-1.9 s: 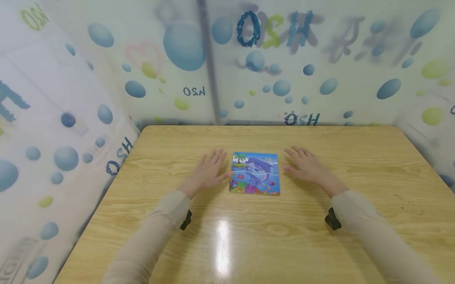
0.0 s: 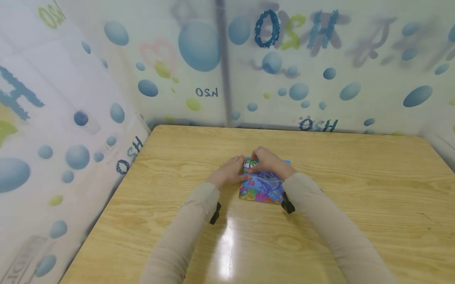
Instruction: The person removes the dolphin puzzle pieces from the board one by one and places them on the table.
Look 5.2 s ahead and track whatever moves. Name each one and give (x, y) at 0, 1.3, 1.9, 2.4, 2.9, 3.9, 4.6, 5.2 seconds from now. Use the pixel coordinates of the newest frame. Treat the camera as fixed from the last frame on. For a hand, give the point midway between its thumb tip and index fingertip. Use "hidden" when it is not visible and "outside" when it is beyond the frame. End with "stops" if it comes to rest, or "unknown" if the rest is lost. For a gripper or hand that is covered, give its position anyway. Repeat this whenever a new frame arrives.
palm tree puzzle piece: (250, 163) (250, 163) (251, 162) (277, 160) (302, 163) (301, 167) hidden hidden
right hand: (247, 166) (247, 165) (246, 162) (270, 158) (296, 160) (298, 159) (266, 162) (258, 168)

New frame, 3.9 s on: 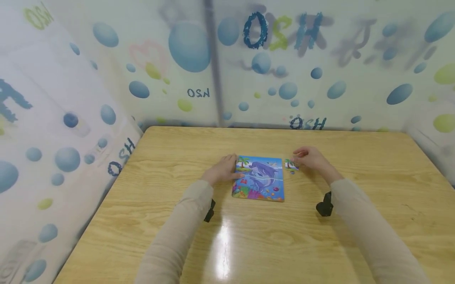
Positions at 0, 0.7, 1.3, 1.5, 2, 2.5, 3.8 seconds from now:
right hand: (288, 157) (258, 160) (250, 166) stops

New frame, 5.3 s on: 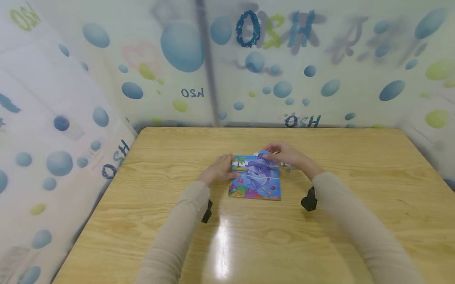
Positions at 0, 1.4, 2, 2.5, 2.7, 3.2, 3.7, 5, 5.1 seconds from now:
dolphin head puzzle piece: (264, 157) (307, 163) stops
sky and fin corner puzzle piece: hidden (271, 163) (271, 163) (271, 163) (271, 163) (271, 163) (269, 162) (276, 157) (281, 156)
right hand: (259, 156) (302, 160) (281, 158) (261, 165) (260, 166) (260, 166) (260, 166) (269, 155) (274, 155)

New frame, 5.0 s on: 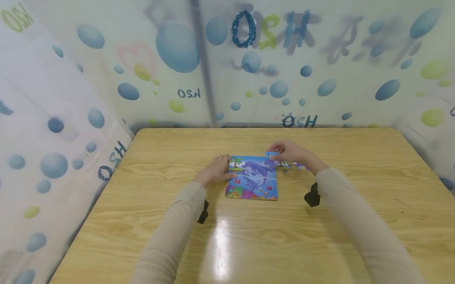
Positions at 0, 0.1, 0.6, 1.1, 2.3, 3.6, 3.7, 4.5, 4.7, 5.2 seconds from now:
sky and fin corner puzzle piece: (273, 157) (278, 156) (305, 157) (324, 162) stops
right hand: (266, 156) (271, 155) (299, 153) (319, 156) (314, 154) (233, 171) stops

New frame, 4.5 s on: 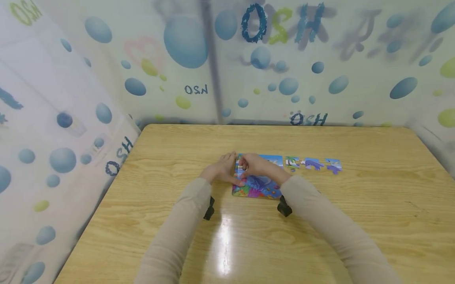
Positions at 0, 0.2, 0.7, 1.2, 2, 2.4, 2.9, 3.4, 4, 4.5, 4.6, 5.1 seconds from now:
island and water puzzle piece: (241, 171) (241, 170) (244, 169) (258, 168) (296, 174) (295, 177) stops
right hand: (237, 172) (238, 171) (240, 170) (256, 166) (293, 171) (294, 174) (298, 175) (287, 167) (254, 169) stops

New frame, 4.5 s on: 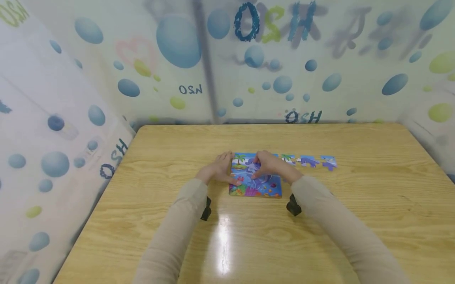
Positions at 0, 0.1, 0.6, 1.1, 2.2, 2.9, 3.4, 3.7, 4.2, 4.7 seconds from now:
dolphin body center puzzle piece: (254, 173) (254, 173) (254, 170) (253, 166) (295, 165) (314, 175) (313, 177) stops
right hand: (249, 170) (249, 170) (249, 170) (247, 167) (290, 163) (310, 171) (311, 173) (311, 174) (302, 168) (267, 169)

